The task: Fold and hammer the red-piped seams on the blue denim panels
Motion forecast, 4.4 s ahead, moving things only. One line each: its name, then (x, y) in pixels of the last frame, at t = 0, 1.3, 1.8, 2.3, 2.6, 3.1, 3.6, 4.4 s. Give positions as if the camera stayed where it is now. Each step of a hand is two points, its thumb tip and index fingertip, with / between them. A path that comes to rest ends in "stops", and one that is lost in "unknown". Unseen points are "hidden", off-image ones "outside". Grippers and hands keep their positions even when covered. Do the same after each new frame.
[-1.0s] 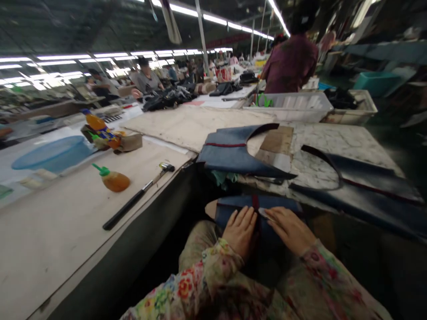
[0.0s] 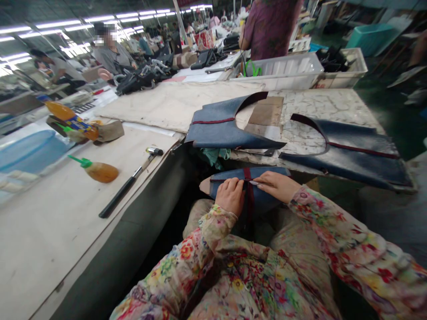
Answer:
small pale seam-pressing tool: (254, 183) hidden hidden (250, 183) (239, 180) (220, 181) (213, 180) (249, 183)
blue denim panel with crossed red seams: (248, 188) (243, 177) (246, 179) (245, 183) (244, 182) (243, 180) (246, 182) (247, 189)
left hand: (244, 191)/(243, 182) (246, 182)/(244, 185) (248, 185)/(245, 186) (242, 189)/(244, 183) (236, 188)/(238, 181) (213, 188)/(216, 180) (207, 190)/(209, 180) (143, 180)/(136, 174)

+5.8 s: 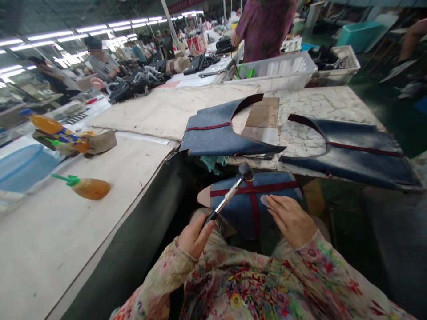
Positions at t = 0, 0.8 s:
left hand: (210, 224)/(212, 223) (221, 225)/(221, 225)
right hand: (272, 211)/(265, 198) (279, 215)/(271, 201)

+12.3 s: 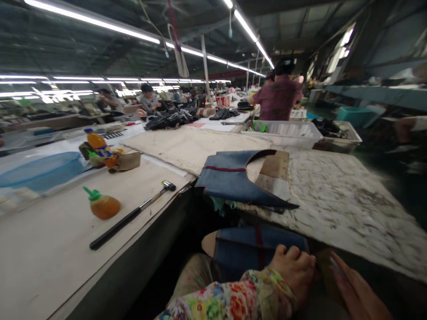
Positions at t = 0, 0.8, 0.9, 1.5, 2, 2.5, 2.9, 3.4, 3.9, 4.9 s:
small pale seam-pressing tool: hidden (303, 253) (300, 253) (267, 252) (269, 257) (267, 255) (263, 253) (272, 251) (254, 247) (230, 246)
left hand: (316, 277)/(312, 262) (300, 269)/(299, 256) (295, 268)/(294, 255) (261, 262)/(264, 251) (256, 281)/(260, 260) (259, 263)/(261, 255) (259, 265)/(261, 254) (254, 263)/(257, 251) (247, 263)/(251, 249) (217, 257)/(219, 243)

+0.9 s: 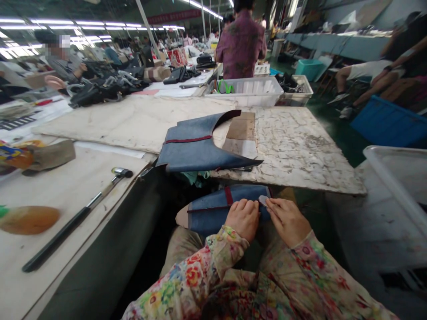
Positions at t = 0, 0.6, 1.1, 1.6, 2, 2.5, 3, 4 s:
small pale seam-pressing tool: (264, 201) (237, 209) (238, 212) (236, 211) (233, 210) (241, 206) (224, 209) (203, 214)
left hand: (260, 214)/(259, 203) (232, 219)/(234, 209) (229, 235)/(231, 217) (230, 220)/(231, 213) (231, 221)/(232, 212) (226, 221)/(228, 211) (220, 224)/(222, 211) (191, 228)/(192, 215)
right hand: (270, 210)/(265, 201) (242, 218)/(237, 207) (245, 220)/(238, 211) (241, 216)/(234, 213) (240, 215)/(233, 207) (250, 212)/(241, 205) (230, 214)/(224, 208) (208, 219)/(202, 215)

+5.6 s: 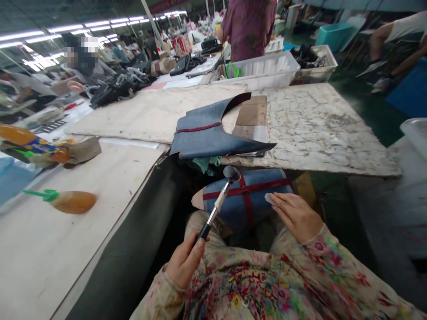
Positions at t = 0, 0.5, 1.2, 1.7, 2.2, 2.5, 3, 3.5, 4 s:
small hammer with black handle: hidden (220, 214) (238, 201) (247, 204) (247, 196) (233, 196) (108, 191) (87, 197) (87, 197)
right hand: (276, 208)/(270, 196) (278, 208)/(271, 196) (281, 209)/(273, 197) (281, 210)/(274, 198) (282, 213)/(275, 198) (286, 210)/(278, 195) (273, 200)/(270, 189) (271, 197)/(268, 189) (272, 197)/(265, 186)

